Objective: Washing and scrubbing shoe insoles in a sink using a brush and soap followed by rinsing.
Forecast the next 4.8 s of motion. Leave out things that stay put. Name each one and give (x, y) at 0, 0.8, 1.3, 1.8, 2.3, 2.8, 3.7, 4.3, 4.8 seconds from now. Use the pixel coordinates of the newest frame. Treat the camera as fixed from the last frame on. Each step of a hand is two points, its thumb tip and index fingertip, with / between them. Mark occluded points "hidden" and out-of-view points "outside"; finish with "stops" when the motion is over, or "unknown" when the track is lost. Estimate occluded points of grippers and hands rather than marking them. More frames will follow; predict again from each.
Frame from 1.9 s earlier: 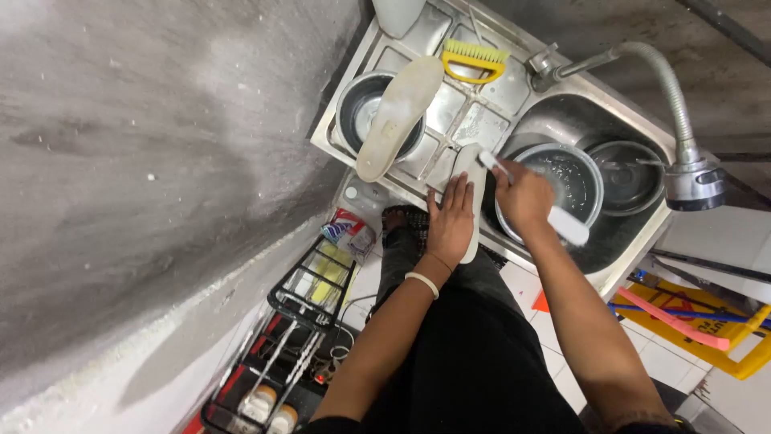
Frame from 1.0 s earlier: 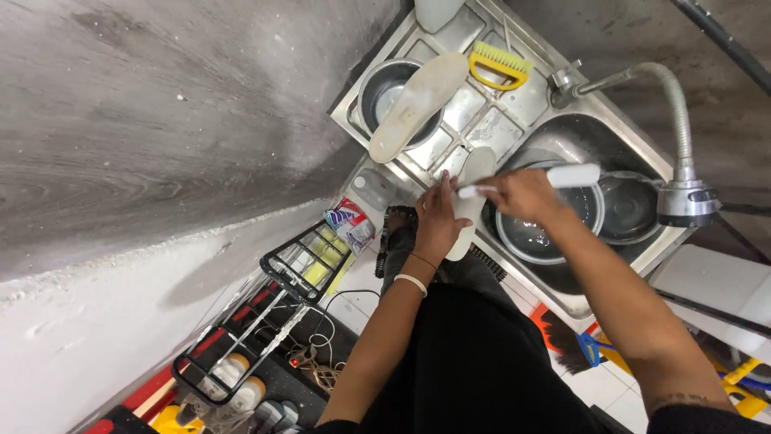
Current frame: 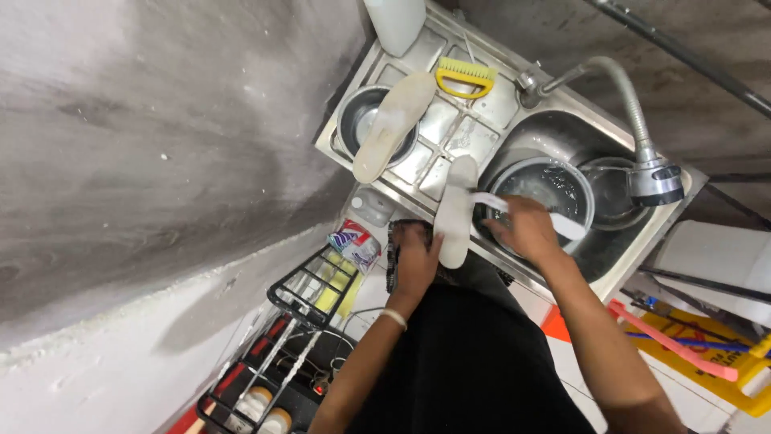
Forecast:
off-white shoe insole: (455, 212) (458, 176) (458, 176) (451, 178) (445, 179) (449, 181) stops
white long-handled brush: (530, 215) (560, 232) (574, 210) (488, 247) (469, 198) (464, 246) (453, 246) (465, 193) (459, 241)
left hand: (441, 232)/(421, 231) (493, 235)/(492, 227) (590, 220)/(574, 227) (443, 160)/(456, 155) (452, 141)/(447, 144) (454, 144)/(450, 147) (455, 143)/(452, 149) (453, 145)/(451, 152) (450, 149)/(448, 155)
right hand: (488, 223)/(497, 203) (513, 285)/(559, 233) (568, 230)/(582, 224) (483, 252)/(471, 233) (462, 197)/(459, 170) (460, 248)/(454, 222) (444, 249)/(447, 219) (454, 189)/(464, 160) (454, 247)/(455, 214)

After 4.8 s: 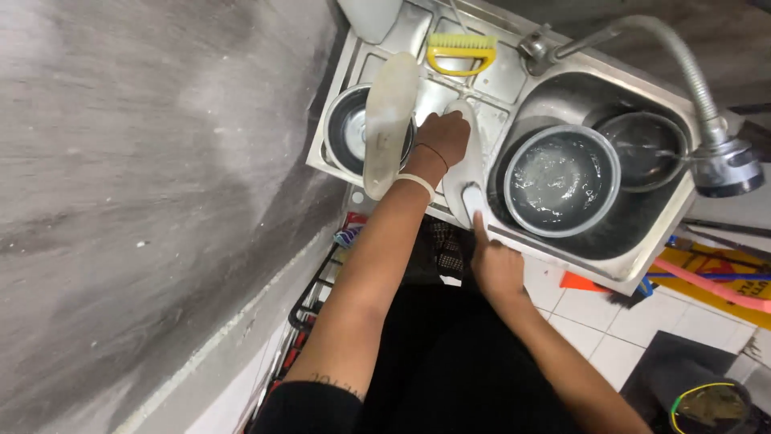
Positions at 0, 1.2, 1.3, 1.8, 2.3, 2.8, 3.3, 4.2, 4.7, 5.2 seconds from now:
off-white shoe insole: (464, 166) (457, 159) (462, 164) (473, 161) (462, 166) (473, 174) (470, 173) (629, 178) (684, 190) (704, 185)
white long-handled brush: (489, 242) (472, 189) (482, 242) (507, 227) (494, 203) (552, 169) (490, 148) (466, 145) stops
left hand: (456, 137)/(456, 144) (454, 132)/(457, 126) (458, 134)/(459, 129) (462, 134)/(460, 134) (461, 137)/(460, 132) (488, 169)/(499, 155) (488, 179)/(497, 170) (639, 172)/(625, 168) (685, 174)/(695, 170) (722, 168)/(738, 155)
right hand: (484, 249)/(479, 213) (463, 187)/(456, 155) (476, 237)/(464, 207) (500, 227)/(492, 195) (487, 207)/(480, 176) (548, 178)/(558, 144) (490, 159)/(497, 133) (696, 163)/(675, 159) (725, 166)/(698, 186) (727, 193)/(691, 202)

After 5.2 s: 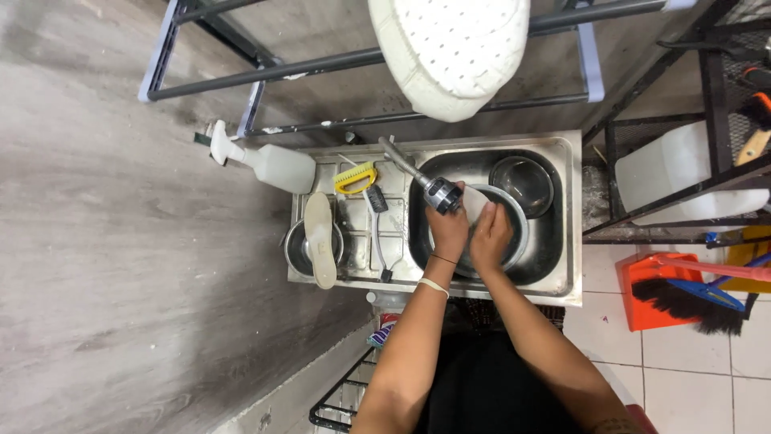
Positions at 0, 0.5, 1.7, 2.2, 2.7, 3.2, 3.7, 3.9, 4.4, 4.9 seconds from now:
left hand: (458, 195)/(463, 184) (481, 218)/(459, 217) (474, 197)/(466, 196) (473, 196)/(468, 200) (463, 188)/(462, 189) (465, 194)/(465, 195) (477, 189)/(468, 194) (462, 200)/(461, 189) (490, 223)/(495, 211) (466, 197)/(463, 200)
right hand: (494, 205)/(485, 219) (492, 200)/(480, 217) (485, 185)/(473, 190) (494, 192)/(480, 197) (488, 183)/(472, 201) (482, 182)/(466, 203) (486, 191)/(472, 203) (482, 190)/(469, 207) (477, 189)/(476, 194) (487, 192)/(488, 201)

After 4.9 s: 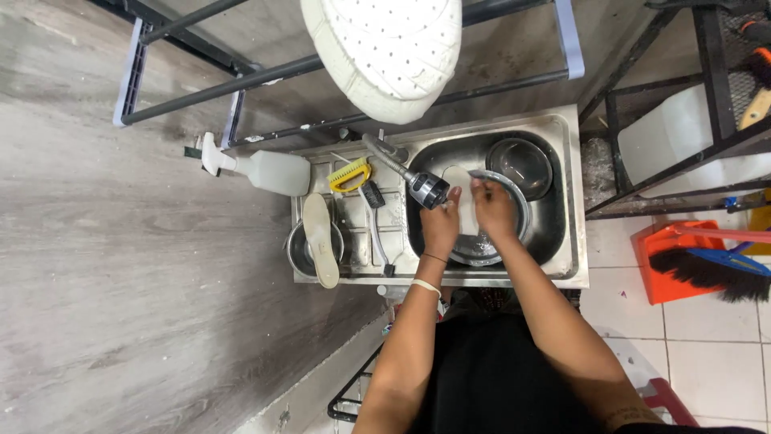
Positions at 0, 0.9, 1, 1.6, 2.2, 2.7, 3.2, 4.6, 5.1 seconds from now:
off-white shoe insole: (464, 203) (466, 194) (460, 199) (465, 206) (457, 221) (464, 213) (458, 209) (456, 210) (480, 223)
left hand: (454, 188)/(453, 191) (461, 184)/(469, 209) (457, 187)/(467, 186) (444, 204)/(447, 197) (440, 207)/(450, 211) (443, 206)/(454, 195) (446, 205)/(454, 216) (442, 205)/(446, 215) (470, 207)/(465, 206)
right hand: (477, 180)/(480, 189) (469, 191)/(475, 178) (454, 196)/(466, 184) (450, 199)/(456, 194) (466, 192)/(462, 210) (485, 182)/(475, 184) (460, 195)/(462, 210) (454, 200)/(458, 207) (493, 197)/(488, 204)

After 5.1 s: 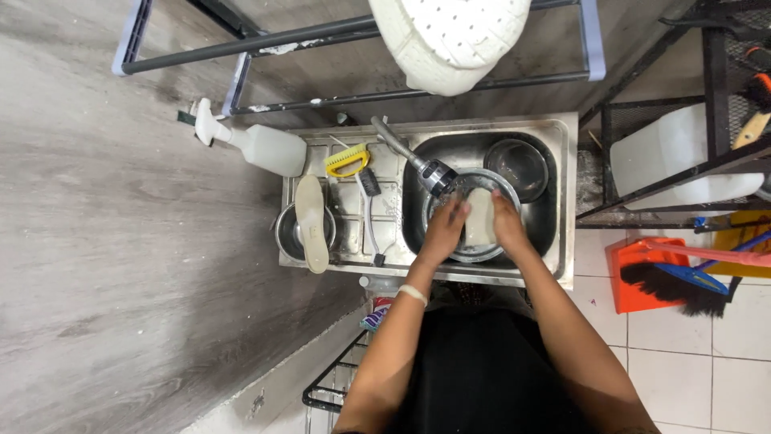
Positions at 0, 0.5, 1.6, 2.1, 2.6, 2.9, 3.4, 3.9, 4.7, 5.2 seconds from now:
off-white shoe insole: (479, 217) (436, 240) (326, 122) (422, 120) (541, 75) (539, 89) (520, 125) (520, 125) (520, 125) hidden
beige shoe insole: (311, 223) (311, 223) (311, 223) (311, 223) (311, 223) (311, 223) (311, 223) (313, 221) (389, 233) (387, 229)
white long-handled brush: (367, 216) (367, 216) (367, 216) (367, 216) (367, 216) (367, 216) (361, 210) (470, 209) (447, 237) (446, 234)
left hand: (476, 199)/(467, 199) (411, 237)/(404, 227) (331, 150)/(313, 126) (420, 161)/(417, 144) (510, 257)/(507, 226) (407, 256)/(408, 242) (375, 250)/(359, 250) (316, 262)/(289, 257) (367, 276)/(347, 254) (365, 264)/(340, 249)
right hand: (498, 191)/(490, 199) (465, 237)/(458, 230) (482, 258)/(474, 259) (520, 231)/(505, 226) (551, 89)/(564, 53) (555, 56)/(577, 34) (406, 220)/(405, 207) (455, 212)/(461, 212) (411, 234)/(431, 217) (406, 225)/(416, 208)

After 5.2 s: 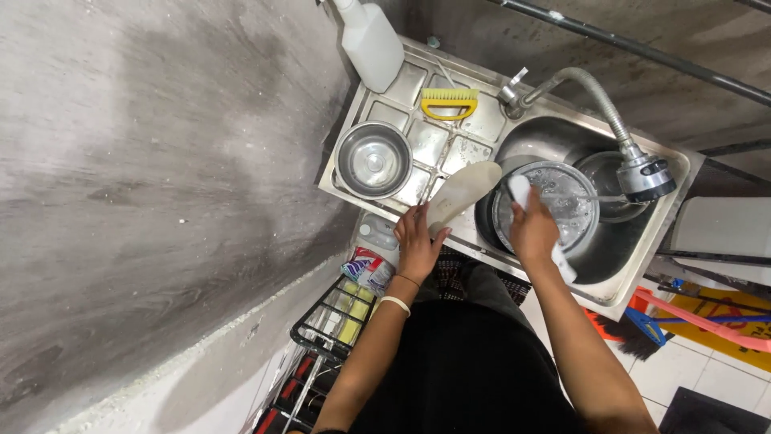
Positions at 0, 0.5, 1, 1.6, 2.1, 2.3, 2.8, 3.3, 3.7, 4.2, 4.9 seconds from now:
white long-handled brush: (541, 229) (495, 164) (510, 132) (509, 136) (478, 146) (463, 163) (508, 145) (525, 146) (518, 153) (509, 151) (474, 170)
left hand: (448, 229)/(426, 202) (437, 219)/(418, 200) stops
right hand: (513, 205)/(529, 191) (469, 190)/(465, 186) (487, 160)/(473, 147) (483, 164)/(470, 146) (461, 177)/(448, 164) (448, 195)/(436, 189) (447, 185)/(446, 176) (503, 168)/(486, 153) (472, 166)/(484, 156) (463, 183)/(481, 164) (430, 213)/(449, 191)

